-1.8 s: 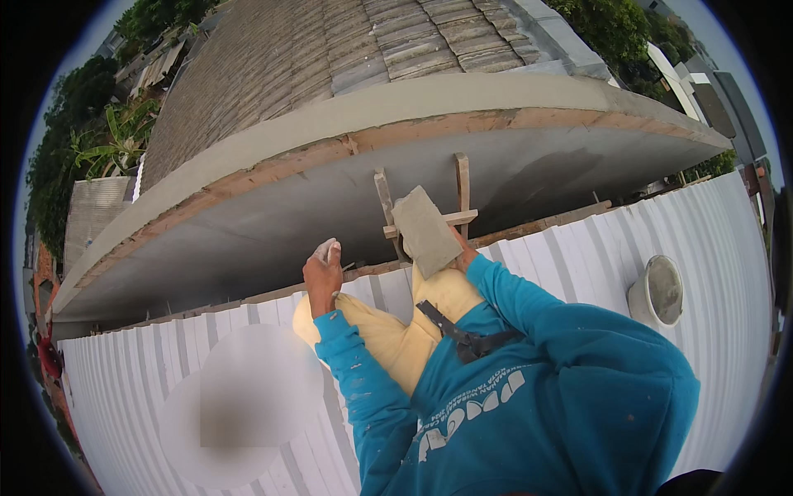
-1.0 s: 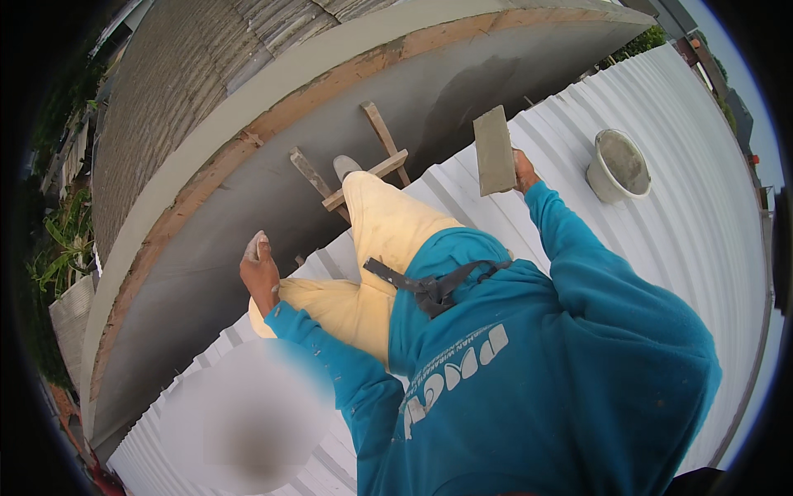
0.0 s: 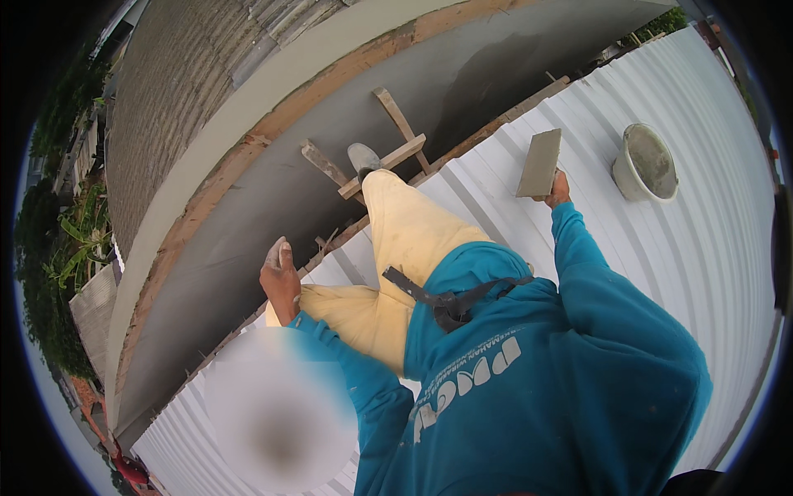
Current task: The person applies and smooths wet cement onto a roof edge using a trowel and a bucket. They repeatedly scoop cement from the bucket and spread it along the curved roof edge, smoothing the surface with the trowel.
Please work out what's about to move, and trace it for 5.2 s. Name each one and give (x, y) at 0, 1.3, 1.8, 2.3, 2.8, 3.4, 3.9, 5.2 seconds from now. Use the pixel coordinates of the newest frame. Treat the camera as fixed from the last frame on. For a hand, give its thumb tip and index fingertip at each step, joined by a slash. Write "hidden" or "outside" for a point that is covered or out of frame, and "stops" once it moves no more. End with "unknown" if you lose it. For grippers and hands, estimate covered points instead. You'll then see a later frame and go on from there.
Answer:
cement-covered plastering float: (540, 165) (397, 74) (277, 13) (210, 51) (166, 127) (195, 172) (238, 196) (299, 184)
left hand: (283, 244)/(281, 241) (313, 330)/(305, 333) (311, 317)/(294, 343) (322, 319)/(294, 346) stops
right hand: (548, 166)/(539, 162) (417, 69)/(400, 66) (280, 20)/(282, 5) (227, 57)/(226, 46) (190, 126)/(177, 132) (210, 167)/(206, 164) (256, 188)/(244, 188) (305, 181)/(289, 184)

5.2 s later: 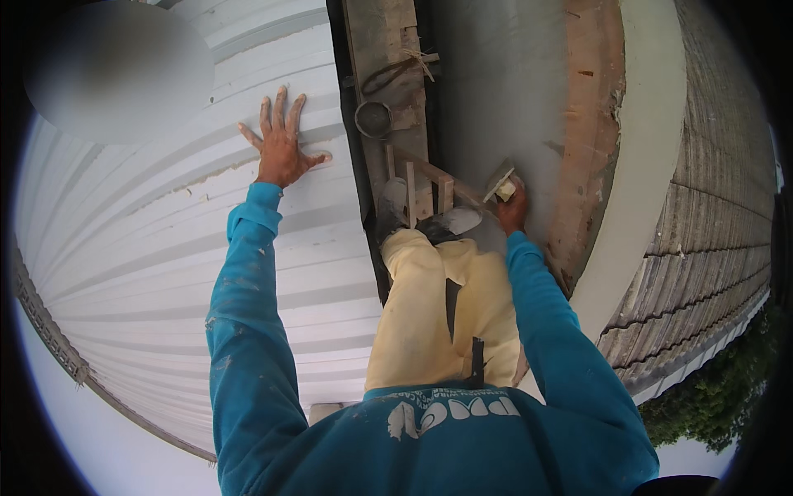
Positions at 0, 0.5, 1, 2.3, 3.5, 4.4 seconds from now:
cement-covered plastering float: (501, 185) (495, 189) (498, 197) (523, 183) (518, 189) (516, 180)
left hand: (323, 161)/(305, 97) (323, 162)/(306, 99) (326, 162)/(309, 99) (339, 138)/(307, 97) (331, 134)/(306, 103) (325, 117)/(299, 85)
right hand: (498, 194)/(509, 176) (492, 200)/(502, 184) (491, 210)/(510, 196) (503, 202)/(516, 200) (508, 196)/(514, 200) (505, 186)/(513, 190)

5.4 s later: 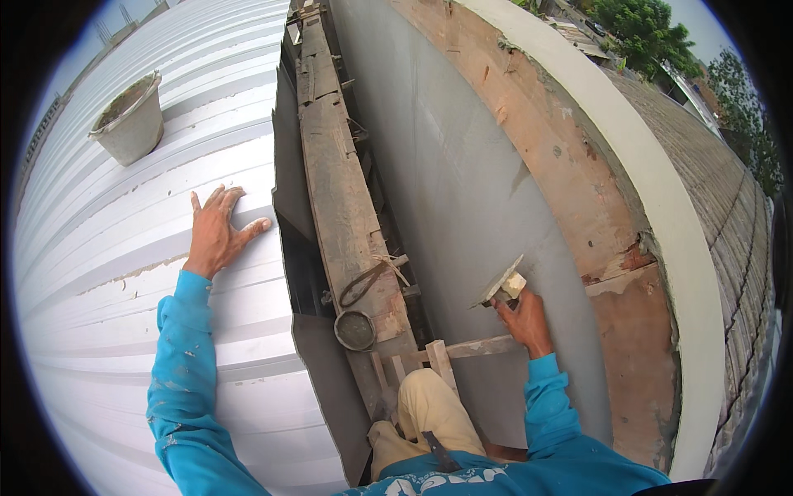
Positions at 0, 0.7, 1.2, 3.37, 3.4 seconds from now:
cement-covered plastering float: (504, 281) (499, 278) (503, 277) (530, 286) (526, 287)
left hand: (268, 224)/(239, 193) (331, 121)/(306, 122) (446, 306)/(440, 291) (497, 364)/(493, 341) (497, 362)/(493, 340)
right hand: (496, 304)/(502, 292) (494, 296)/(499, 284) (503, 298)/(503, 283) (542, 315)/(565, 308) (538, 314)/(561, 307)

